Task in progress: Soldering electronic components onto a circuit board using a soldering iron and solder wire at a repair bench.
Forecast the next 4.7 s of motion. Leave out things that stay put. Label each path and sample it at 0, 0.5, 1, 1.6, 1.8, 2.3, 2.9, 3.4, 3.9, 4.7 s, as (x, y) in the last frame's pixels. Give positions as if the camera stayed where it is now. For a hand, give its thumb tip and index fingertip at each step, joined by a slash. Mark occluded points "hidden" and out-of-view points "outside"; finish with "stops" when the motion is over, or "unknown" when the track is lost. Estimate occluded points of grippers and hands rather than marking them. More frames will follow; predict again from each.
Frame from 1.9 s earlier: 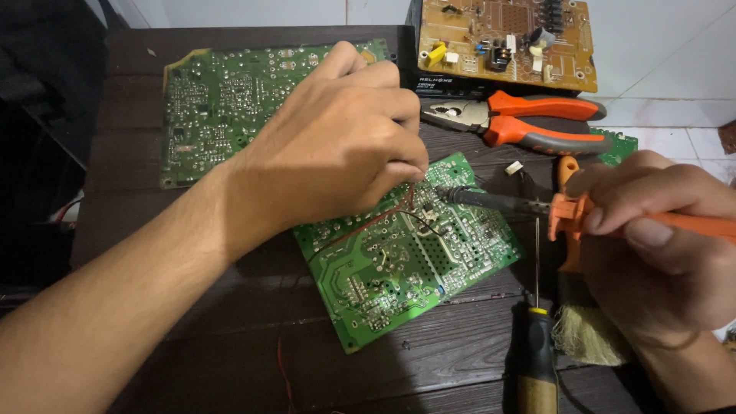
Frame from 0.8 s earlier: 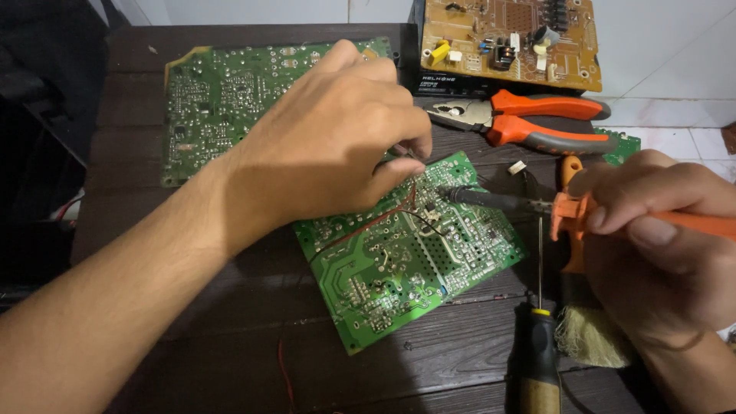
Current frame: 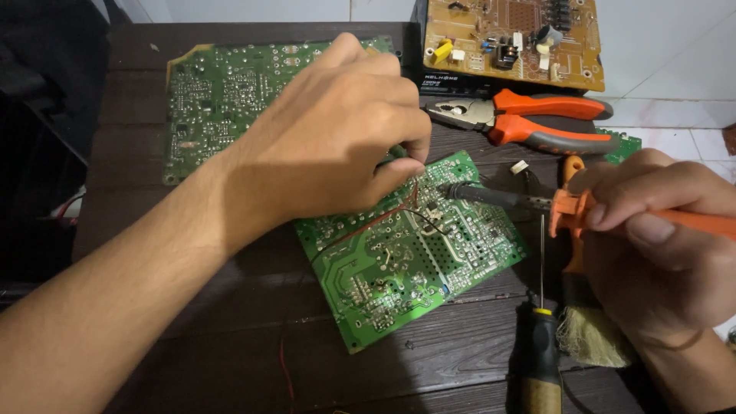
right hand: (644, 225)/(608, 220) (639, 222)/(607, 217) (647, 227)/(614, 224) (657, 230)/(621, 227) (655, 233)/(616, 224) (642, 221)/(607, 219) (640, 223)/(606, 218) (645, 225)/(612, 224) (663, 229)/(621, 228) (641, 223)/(612, 221)

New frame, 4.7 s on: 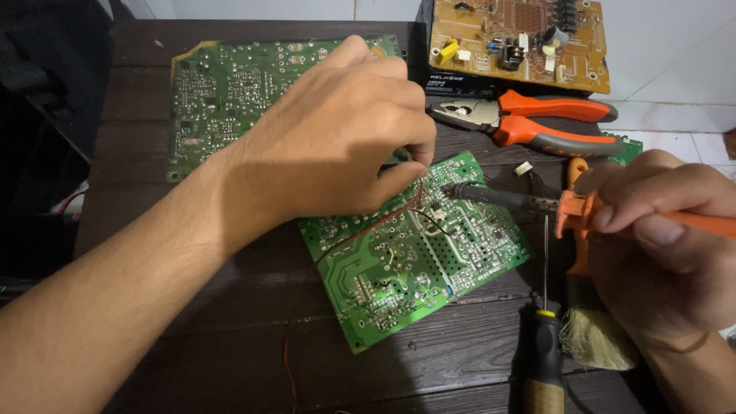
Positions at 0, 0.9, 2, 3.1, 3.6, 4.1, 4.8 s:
orange soldering iron: (622, 217) (635, 210) (634, 219) (631, 217) stops
left hand: (425, 165)/(407, 164) (424, 168)/(404, 164) (435, 166)/(416, 166) (436, 164)/(418, 171) (435, 149)/(416, 152) (421, 131)/(401, 133) (420, 121)/(408, 117)
right hand: (647, 226)/(618, 224) (673, 219)/(635, 219) (664, 229)/(624, 225) (657, 226)/(624, 220) (660, 228)/(627, 224) (660, 227)/(622, 221) (656, 223)/(617, 217)

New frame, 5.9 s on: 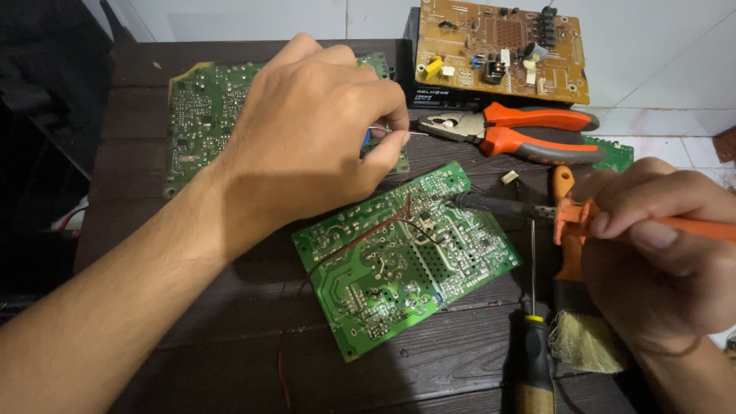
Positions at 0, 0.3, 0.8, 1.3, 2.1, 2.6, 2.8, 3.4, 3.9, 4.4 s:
orange soldering iron: (619, 224) (613, 223) (611, 223) (664, 210) outside (719, 195) (729, 207) outside (728, 202) (730, 204)
blue spool of solder wire: (367, 137) (367, 138) (366, 138) (351, 135) (225, 285) (214, 319) stops
metal USB socket with red and black wires: hidden hidden hidden hidden hidden outside outside outside (476, 11) (463, 192)
left hand: (403, 134)/(391, 130) (402, 132)/(391, 132) (402, 135)/(391, 131) (397, 121)/(393, 127) (237, 248)/(231, 240) (210, 412)/(218, 384) outside outside (484, 83)/(521, 23) (437, 199)/(462, 184)
right hand: (646, 237)/(611, 232) (637, 235)/(601, 227) (638, 233)/(597, 225) (667, 214)/(631, 204) outside/(719, 146) (721, 190)/(705, 150) (731, 202)/(713, 156) (732, 198)/(695, 150) (723, 201)/(684, 152) (723, 229)/(693, 166)

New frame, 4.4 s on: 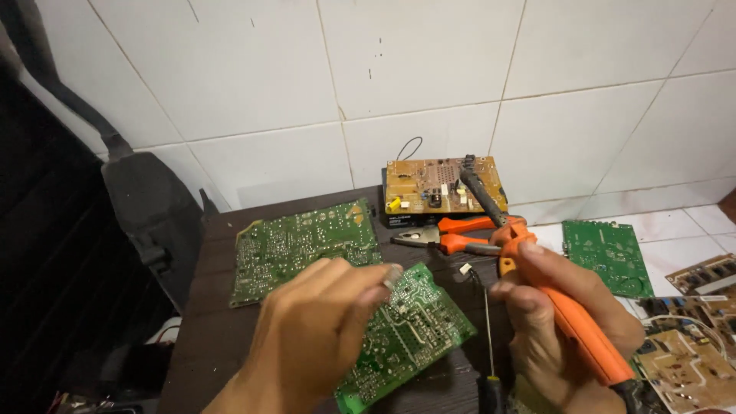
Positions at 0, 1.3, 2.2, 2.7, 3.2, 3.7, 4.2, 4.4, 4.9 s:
orange soldering iron: (538, 268) (500, 261) (498, 267) (502, 271) (504, 276) (526, 277) (530, 282) (527, 287) (520, 291)
metal USB socket with red and black wires: (391, 279) (438, 308) (439, 310) (434, 320) (426, 323) (434, 347) (440, 366) (442, 373) outside
left hand: (373, 284)/(394, 275) (414, 306)/(404, 322) (423, 308)/(406, 324) (424, 309)/(404, 328) (417, 309)/(392, 339) (404, 331)/(395, 351) (415, 336)/(397, 352) (431, 395)/(408, 354) (328, 307)/(312, 315)
right hand: (524, 282)/(526, 249) (464, 310)/(499, 275) (459, 310)/(493, 276) (458, 326)/(502, 283) (488, 306)/(497, 286) (541, 283)/(520, 258) (549, 283)/(521, 270) (541, 290)/(516, 277) (530, 297)/(505, 280)

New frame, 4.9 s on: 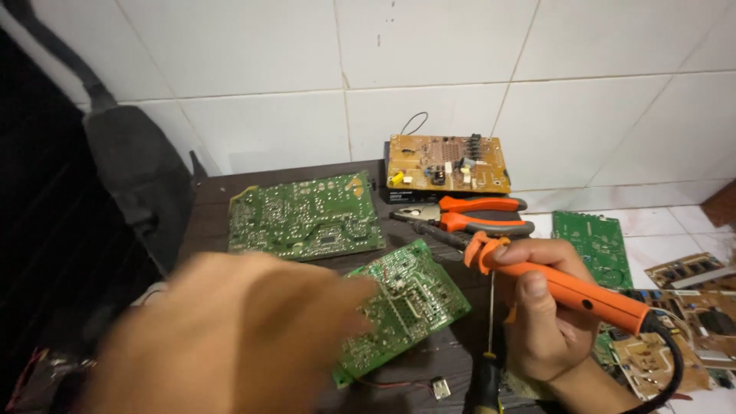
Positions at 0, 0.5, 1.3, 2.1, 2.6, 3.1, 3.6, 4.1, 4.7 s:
orange soldering iron: (527, 269) (528, 271) (529, 279) (554, 264) (520, 243) (516, 244) (509, 246) (576, 255) (559, 262)
blue spool of solder wire: (239, 358) (239, 358) (317, 249) (384, 221) (383, 235) (394, 241) (378, 225) (370, 221) (382, 237)
left hand: (336, 272)/(316, 281) outside/(266, 359) (350, 286)/(303, 257) (397, 250)/(382, 220) (420, 263)/(375, 252) (426, 259)/(385, 247) (406, 239)/(383, 217) (387, 236)/(379, 214) (400, 249)/(395, 221)
right hand: (538, 275)/(510, 259) (537, 276)/(512, 260) (538, 277)/(502, 268) (567, 254)/(537, 260) (468, 278)/(499, 255) (448, 270)/(496, 248) (450, 274)/(489, 251) (617, 239)/(557, 247) (581, 229)/(551, 254)

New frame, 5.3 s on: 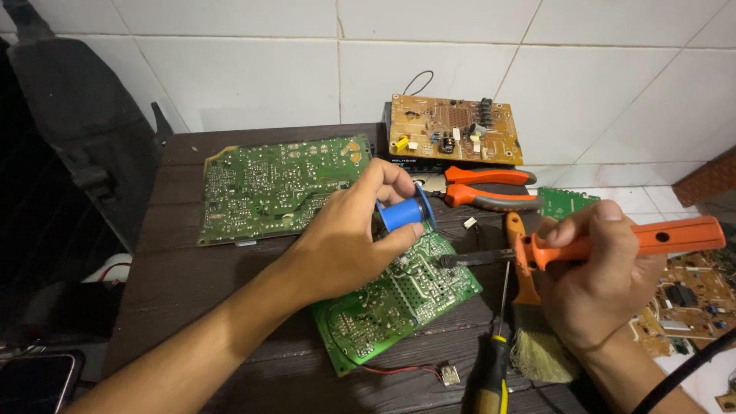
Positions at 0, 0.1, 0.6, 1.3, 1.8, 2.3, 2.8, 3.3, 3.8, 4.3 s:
blue spool of solder wire: (401, 214) (402, 214) (403, 215) (403, 216) (403, 215) (403, 218) (404, 218) (404, 221) (406, 224) (409, 228)
left hand: (417, 229)/(411, 197) (418, 229)/(411, 200) (419, 228)/(412, 201) (421, 231)/(414, 204) (419, 230)/(412, 203) (423, 232)/(414, 203) (423, 232)/(414, 202) (420, 237)/(414, 206) (422, 239)/(416, 210) (424, 244)/(416, 212)

